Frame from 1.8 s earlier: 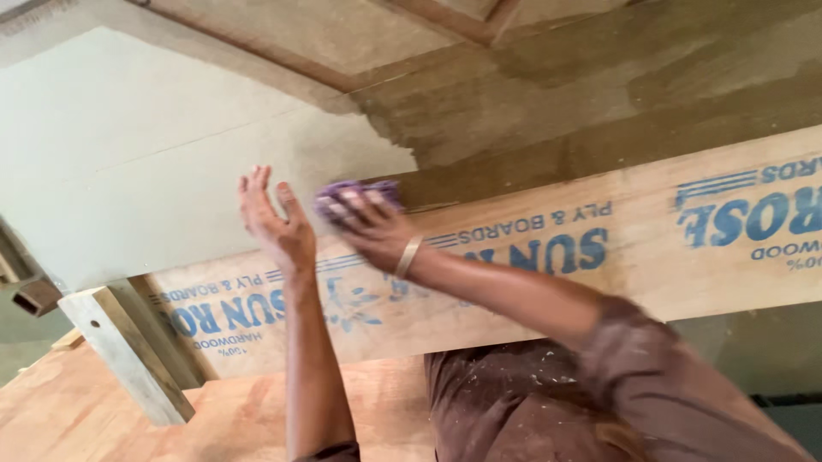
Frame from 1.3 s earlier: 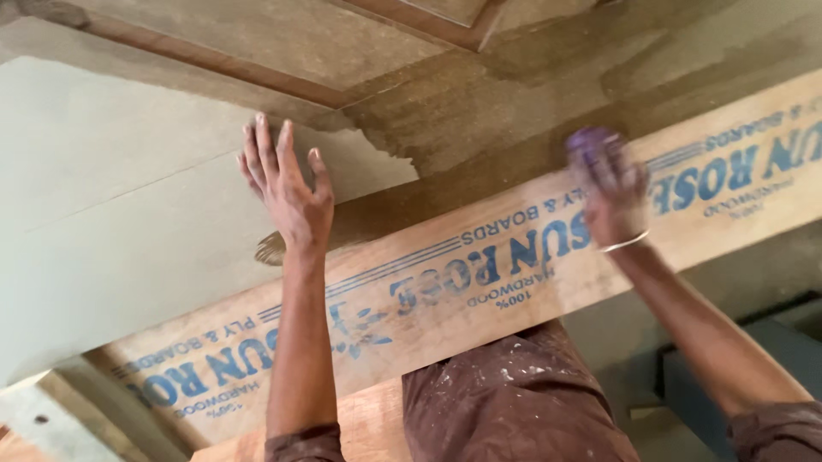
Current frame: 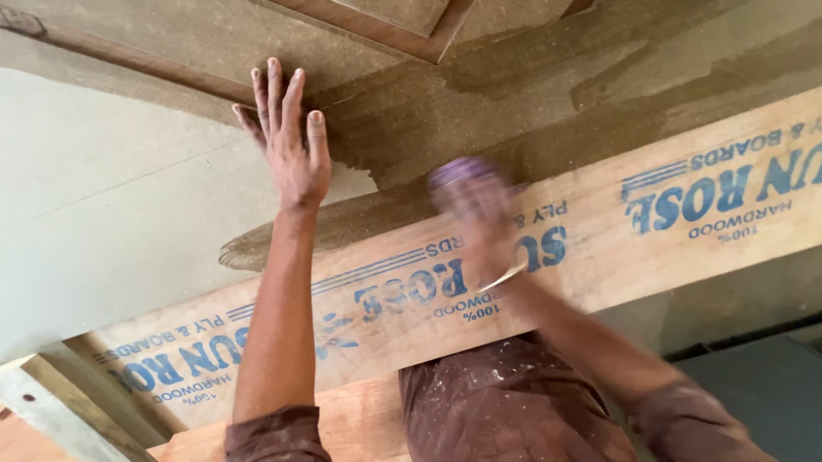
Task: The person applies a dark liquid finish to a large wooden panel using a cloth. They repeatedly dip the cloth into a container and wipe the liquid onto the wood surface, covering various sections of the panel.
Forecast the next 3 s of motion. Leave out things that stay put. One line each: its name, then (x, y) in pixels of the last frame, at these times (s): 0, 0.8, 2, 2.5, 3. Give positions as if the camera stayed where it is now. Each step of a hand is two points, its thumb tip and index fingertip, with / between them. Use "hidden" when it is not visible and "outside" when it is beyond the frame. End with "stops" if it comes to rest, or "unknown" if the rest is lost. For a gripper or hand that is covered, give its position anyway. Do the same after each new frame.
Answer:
purple wiping cloth: (462, 180) (399, 37) hidden outside outside
left hand: (314, 113)/(300, 75) (322, 114)/(291, 78) (63, 35)/outside (31, 28)/outside (38, 32)/outside
right hand: (470, 215)/(456, 184) (411, 43)/(381, 18) unknown

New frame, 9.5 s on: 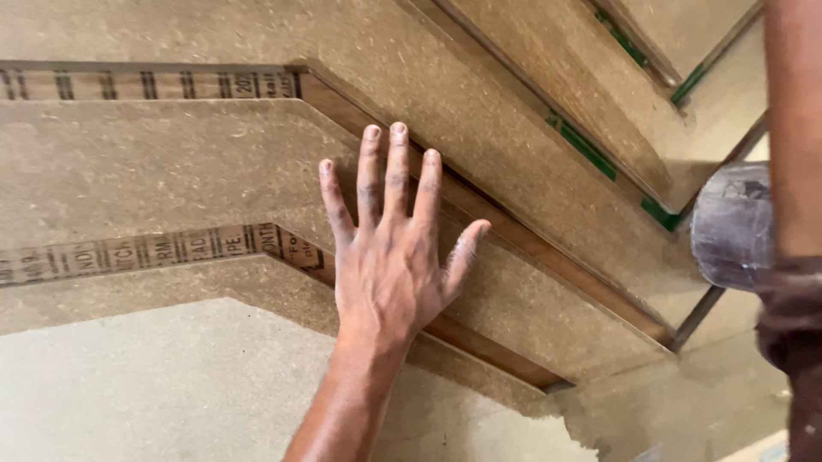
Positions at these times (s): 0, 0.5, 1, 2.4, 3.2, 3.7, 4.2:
purple wiping cloth: hidden hidden hidden hidden (801, 431) (529, 383) (335, 266)
left hand: (482, 223)/(429, 151) (480, 222)/(429, 151) (479, 218)/(428, 148) (508, 363)/(467, 309) (475, 355)/(452, 318) (170, 341)/(101, 292) (99, 369)/(44, 315)

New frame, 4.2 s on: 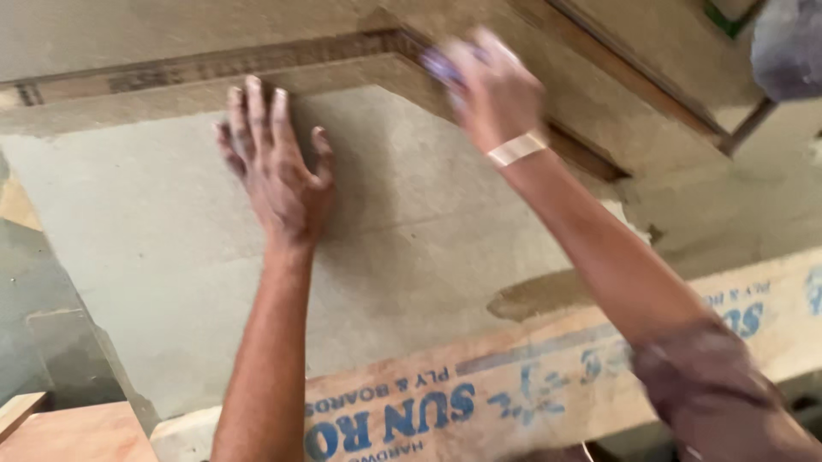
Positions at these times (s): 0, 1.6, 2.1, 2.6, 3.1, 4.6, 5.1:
purple wiping cloth: (446, 65) hidden hidden hidden (43, 62) hidden hidden
left hand: (312, 126)/(279, 90) (147, 205)/(48, 185) (183, 184)/(63, 159) (179, 179)/(109, 157) (170, 204)/(80, 177) (448, 94)/(401, 35) (444, 99)/(402, 41)

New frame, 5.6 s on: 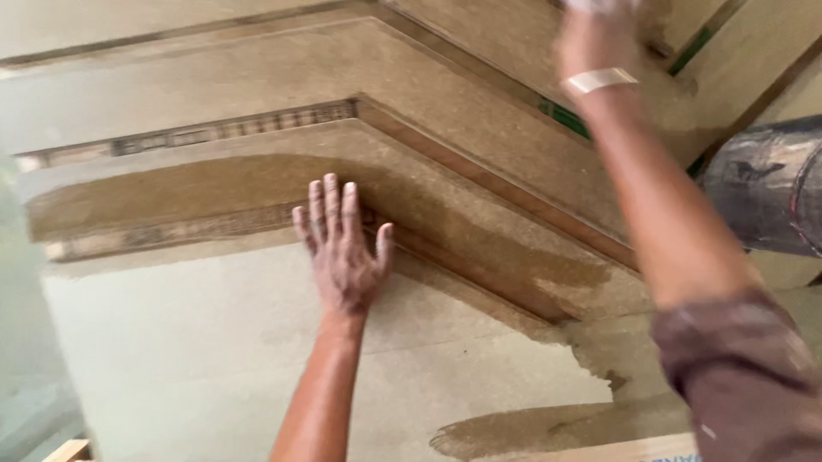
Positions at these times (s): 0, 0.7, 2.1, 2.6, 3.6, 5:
left hand: (387, 221)/(349, 184) outside outside outside outside outside
right hand: (595, 19)/outside (418, 290)/(409, 261) outside outside outside unknown

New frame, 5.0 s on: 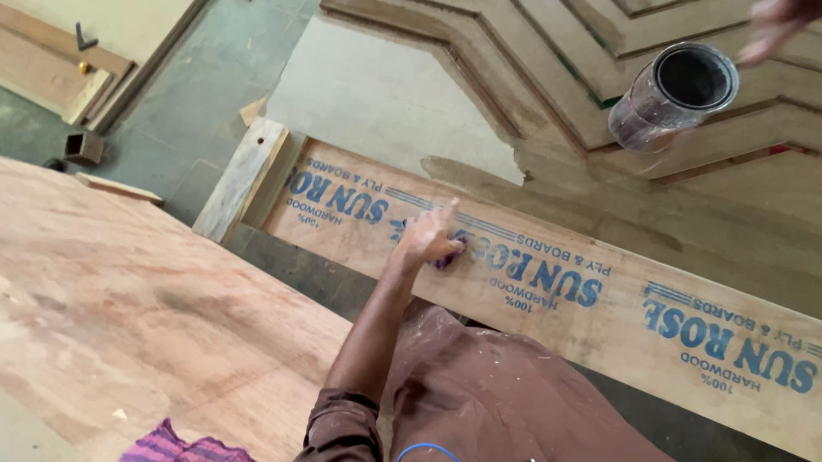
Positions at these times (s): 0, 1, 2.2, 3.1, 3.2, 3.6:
left hand: (469, 241)/(457, 198) (377, 163)/(387, 148) outside outside outside outside
right hand: (706, 8)/(691, 30) (393, 122)/(367, 126) (378, 313)/(357, 318) (344, 344)/(321, 344) (336, 367)/(314, 368) (359, 384)/(343, 386)

